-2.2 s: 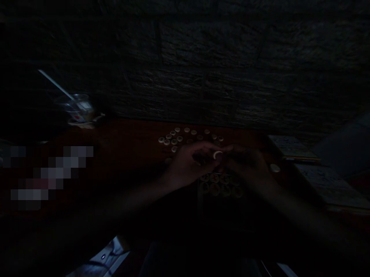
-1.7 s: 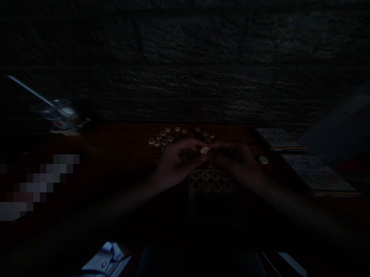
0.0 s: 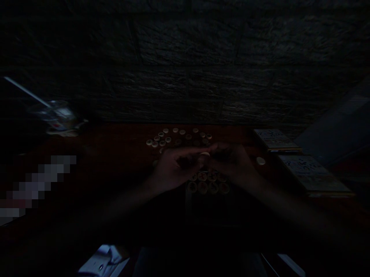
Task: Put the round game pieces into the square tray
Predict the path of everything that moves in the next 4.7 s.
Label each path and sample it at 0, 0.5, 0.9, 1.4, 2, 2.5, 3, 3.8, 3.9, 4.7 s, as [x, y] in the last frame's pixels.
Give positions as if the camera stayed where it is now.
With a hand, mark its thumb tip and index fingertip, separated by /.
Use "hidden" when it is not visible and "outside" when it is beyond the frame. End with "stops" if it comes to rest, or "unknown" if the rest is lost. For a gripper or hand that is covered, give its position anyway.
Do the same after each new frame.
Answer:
round wooden game piece with dark character: [205, 155] [202, 154] [203, 155] [201, 152] [200, 152] [204, 158] [200, 158] [212, 150] [211, 159] hidden
left hand: [204, 163]/[210, 151] [203, 160]/[206, 148] [204, 163]/[207, 150] [203, 153]/[203, 143] [199, 149]/[200, 143] [206, 156]/[203, 145] [204, 156]/[200, 145] [194, 146]/[200, 155] [195, 147]/[199, 158] [199, 151]/[203, 161]
right hand: [198, 162]/[201, 157] [199, 156]/[202, 157] [199, 160]/[202, 158] [202, 160]/[200, 151] [204, 161]/[199, 151] [198, 169]/[201, 158] [201, 167]/[197, 156] [215, 161]/[210, 148] [217, 170]/[208, 158] [208, 208]/[193, 207]

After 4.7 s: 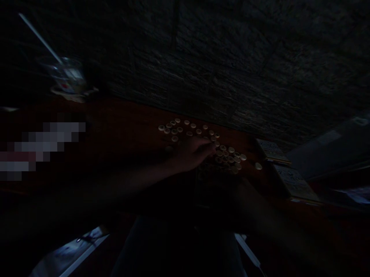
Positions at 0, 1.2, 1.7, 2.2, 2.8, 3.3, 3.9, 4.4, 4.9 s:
left hand: [216, 145]/[215, 155] [208, 136]/[210, 144] [208, 134]/[208, 134] [223, 156]/[226, 157] [221, 150]/[221, 153] [214, 156]/[211, 154] [210, 142]/[210, 144] [198, 156]/[199, 156] [195, 137]/[199, 138]
right hand: [213, 196]/[200, 193] [240, 163]/[231, 163] [242, 150]/[236, 150] [231, 152]/[227, 155] [237, 143]/[231, 145] [229, 148]/[222, 147] [232, 147]/[225, 145] stops

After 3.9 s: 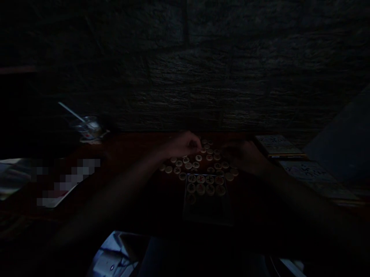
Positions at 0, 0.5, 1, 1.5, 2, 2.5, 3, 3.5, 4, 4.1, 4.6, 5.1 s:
round wooden game piece with dark character: [177, 170] [177, 170] [177, 170] [177, 170] [177, 170] [177, 170] [177, 170] [177, 170] [177, 170] [177, 170] [177, 170] [192, 143]
left hand: [199, 153]/[200, 153] [189, 168]/[191, 168] [183, 150]/[189, 151] [180, 154]/[184, 153] [178, 145]/[182, 147] [182, 153]/[183, 154] [179, 145]/[182, 147] [179, 147]/[182, 149] [174, 144]/[176, 146] [177, 156]/[178, 156] [176, 174]/[180, 171] [195, 143]/[195, 140]
right hand: [223, 151]/[217, 151] [225, 152]/[219, 150] [224, 151]/[219, 151] [212, 155]/[208, 156] [211, 154]/[206, 154] [214, 149]/[212, 152] [230, 158]/[229, 160] [235, 176]/[228, 172] [229, 172]/[230, 171] [230, 170]/[231, 172] [228, 152]/[226, 154] [209, 152]/[205, 150]

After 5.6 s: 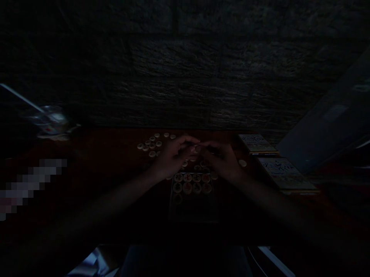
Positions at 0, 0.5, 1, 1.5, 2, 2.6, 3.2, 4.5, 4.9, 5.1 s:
left hand: [198, 148]/[199, 143] [197, 154]/[200, 149] [198, 154]/[200, 147] [198, 156]/[197, 148] [197, 153]/[199, 148] [197, 151]/[197, 149] [200, 163]/[200, 151] [198, 156]/[198, 147] [195, 149]/[195, 145] [196, 150]/[195, 146]
right hand: [197, 149]/[194, 150] [195, 152]/[196, 154] [195, 152]/[196, 153] [192, 158]/[193, 153] [193, 157]/[195, 153] [196, 151]/[194, 155] [192, 156]/[195, 156] [195, 152]/[194, 151] [196, 154]/[194, 147] [197, 156]/[195, 148]

